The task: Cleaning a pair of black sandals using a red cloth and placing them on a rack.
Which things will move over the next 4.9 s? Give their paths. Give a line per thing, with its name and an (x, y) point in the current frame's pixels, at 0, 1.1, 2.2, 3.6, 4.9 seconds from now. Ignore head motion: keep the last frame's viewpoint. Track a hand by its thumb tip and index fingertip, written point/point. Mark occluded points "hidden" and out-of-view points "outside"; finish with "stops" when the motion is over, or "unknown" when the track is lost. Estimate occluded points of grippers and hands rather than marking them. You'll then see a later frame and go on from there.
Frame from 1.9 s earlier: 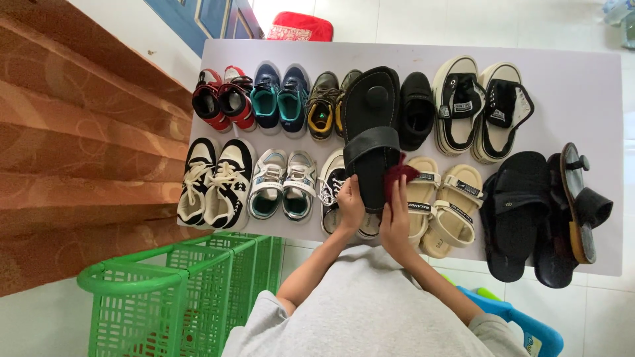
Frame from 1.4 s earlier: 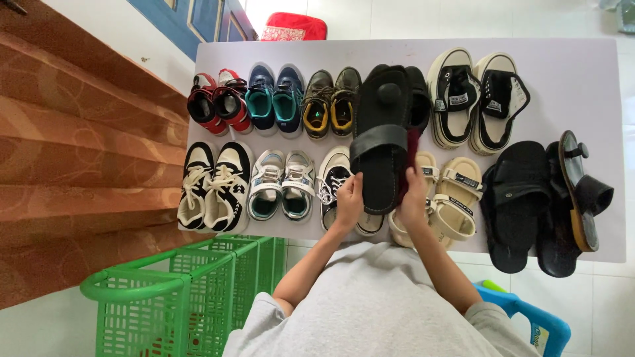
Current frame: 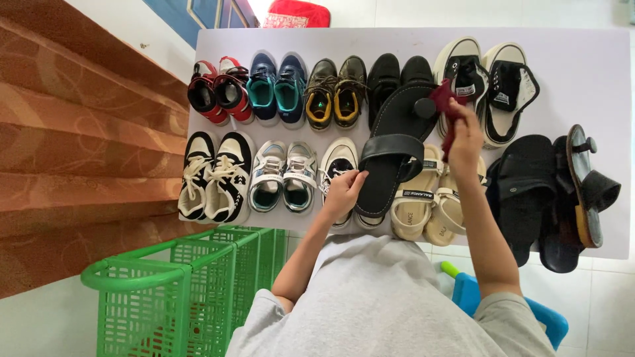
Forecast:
black toe-knob sandal: (394, 149) (390, 143) (391, 146) (396, 149) (381, 129)
red cloth: (446, 111) (427, 115) (408, 97) (395, 125) (388, 176)
left hand: (365, 174)/(362, 180) (359, 172)/(352, 182) (363, 171)/(360, 181) (367, 186)/(369, 189) (357, 163)/(363, 182)
right hand: (453, 122)/(447, 105) (428, 141)/(415, 125) (411, 127)/(403, 108) (377, 158)/(392, 129) (392, 205)/(382, 191)

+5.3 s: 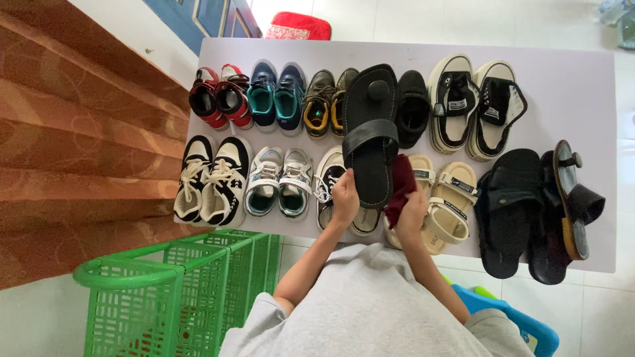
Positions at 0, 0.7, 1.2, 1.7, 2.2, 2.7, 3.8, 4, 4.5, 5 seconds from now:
black toe-knob sandal: (371, 135) (333, 172) (217, 301) outside outside outside outside hidden hidden hidden
black toe-knob sandal: (575, 199) (575, 199) (575, 199) (575, 199) (575, 199) (575, 199) (575, 199) (575, 199) (575, 199) (542, 212)
red cloth: (400, 186) (382, 234) (310, 318) outside outside outside (362, 329) (418, 331) (519, 303) (565, 261)
left hand: (349, 171)/(352, 186) (330, 212)/(334, 218) (248, 317)/(261, 312) outside outside outside (297, 345)/(264, 326) (345, 333)/(323, 306) (457, 283)/(451, 253) (501, 253)/(498, 229)
right hand: (413, 195)/(407, 180) (367, 206)/(364, 201) (283, 296)/(278, 290) outside outside outside (357, 323)/(367, 304) (416, 321)/(429, 308) (527, 293)/(535, 289) (584, 239)/(599, 245)

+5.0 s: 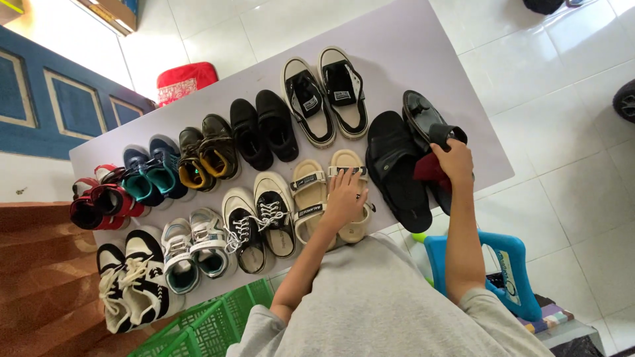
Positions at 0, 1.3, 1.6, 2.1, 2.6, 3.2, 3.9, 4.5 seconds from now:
black toe-knob sandal: (435, 131) (287, 179) (271, 194) (268, 208) (279, 214) (276, 210) (273, 212) (265, 205)
red cloth: (430, 169) (309, 239) (338, 212) (288, 172) (301, 168) (278, 159) (268, 149) (274, 157)
left hand: (366, 190)/(357, 170) (301, 196)/(294, 174) (282, 202)/(275, 183) (286, 211)/(270, 191) (293, 221)/(282, 200) (293, 215)/(282, 194) (288, 216)/(276, 198) (283, 214)/(271, 196)
right hand: (432, 144)/(448, 142) (302, 224)/(305, 210) (342, 205)/(336, 191) (298, 195)/(278, 188) (319, 185)/(294, 185) (292, 183)/(264, 177) (272, 182)/(254, 176) (290, 179)/(281, 156)

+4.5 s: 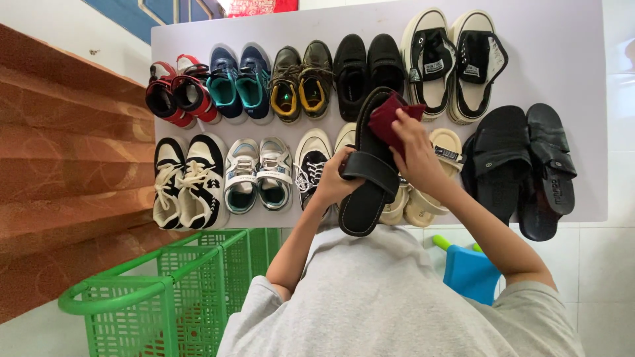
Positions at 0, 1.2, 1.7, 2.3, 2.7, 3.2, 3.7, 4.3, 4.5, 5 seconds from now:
black toe-knob sandal: (371, 164) (359, 158) (364, 165) (362, 163) (370, 174) (364, 171) (365, 163) (366, 160) stops
red cloth: (391, 118) (396, 99) (378, 129) (404, 125) (406, 104) (394, 102) (403, 115) (401, 119) (396, 138) (383, 168)
left hand: (364, 178)/(359, 157) (352, 175)/(342, 154) (359, 179)/(353, 158) (355, 182)/(349, 160) (359, 189)/(358, 167) (355, 185)/(350, 161) stops
right hand: (396, 146)/(403, 119) (393, 138)/(384, 115) (381, 154)/(359, 137) (398, 159)/(383, 140) (404, 131)/(393, 114) (401, 144)/(380, 124) (392, 150)/(379, 130) (403, 145)/(397, 125) (410, 159)/(404, 141) (377, 199)/(372, 175)

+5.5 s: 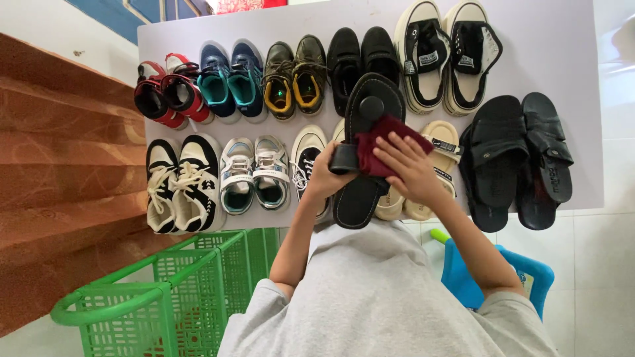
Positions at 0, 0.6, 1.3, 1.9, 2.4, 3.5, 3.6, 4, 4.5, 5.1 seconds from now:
black toe-knob sandal: (363, 151) (358, 148) (366, 128) (341, 144) (343, 153) (360, 148) (358, 139) (360, 141) (362, 147) (351, 136)
red cloth: (387, 145) (409, 157) (382, 142) (346, 144) (343, 126) (360, 124) (365, 145) (361, 129) (359, 130) (355, 183)
left hand: (359, 174)/(350, 152) (354, 152)/(343, 143) (368, 164)/(350, 144) (325, 166)/(369, 121) (315, 165)/(355, 123) (328, 145)/(384, 132) (326, 140)/(383, 128) (330, 144)/(390, 127) (333, 144)/(389, 135) (322, 136)/(379, 125)
right hand: (381, 177)/(372, 149) (402, 168)/(397, 149) (369, 159)/(371, 143) (352, 190)/(347, 163) (332, 160)/(337, 125) (347, 162)/(354, 129) (344, 182)/(347, 154) (346, 177)/(348, 147) (347, 174)/(344, 148) (354, 216)/(344, 202)

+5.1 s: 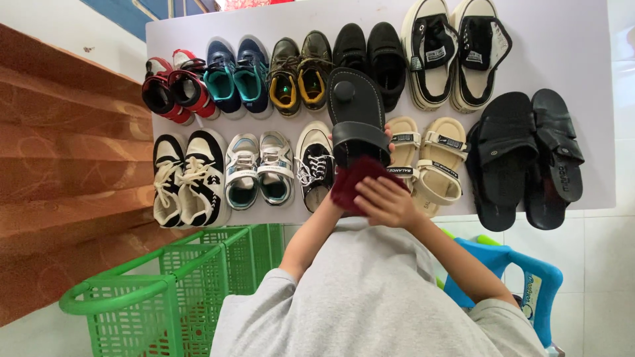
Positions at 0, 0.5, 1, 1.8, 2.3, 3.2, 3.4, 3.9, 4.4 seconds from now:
black toe-knob sandal: (357, 137) (356, 136) (347, 141) (370, 172) (364, 167) (357, 159) (353, 153) (360, 142) (349, 149)
red cloth: (361, 183) (363, 196) (352, 202) (374, 111) (355, 108) (389, 109) (374, 133) (371, 158) (368, 136)
left hand: (328, 137)/(386, 126) (323, 137)/(388, 124) (310, 138)/(382, 136) (356, 160)/(388, 164) (341, 153)/(390, 170) (327, 150)/(380, 153) (324, 144)/(379, 148) (357, 150)/(370, 144) (328, 144)/(361, 142)
right hand: (360, 217)/(349, 203) (367, 223)/(358, 208) (360, 219)/(344, 212) (366, 142)/(367, 118) (358, 126)/(363, 110) (377, 141)/(378, 115) (381, 157)/(372, 136) (353, 187)/(347, 172) (369, 157)/(368, 135)

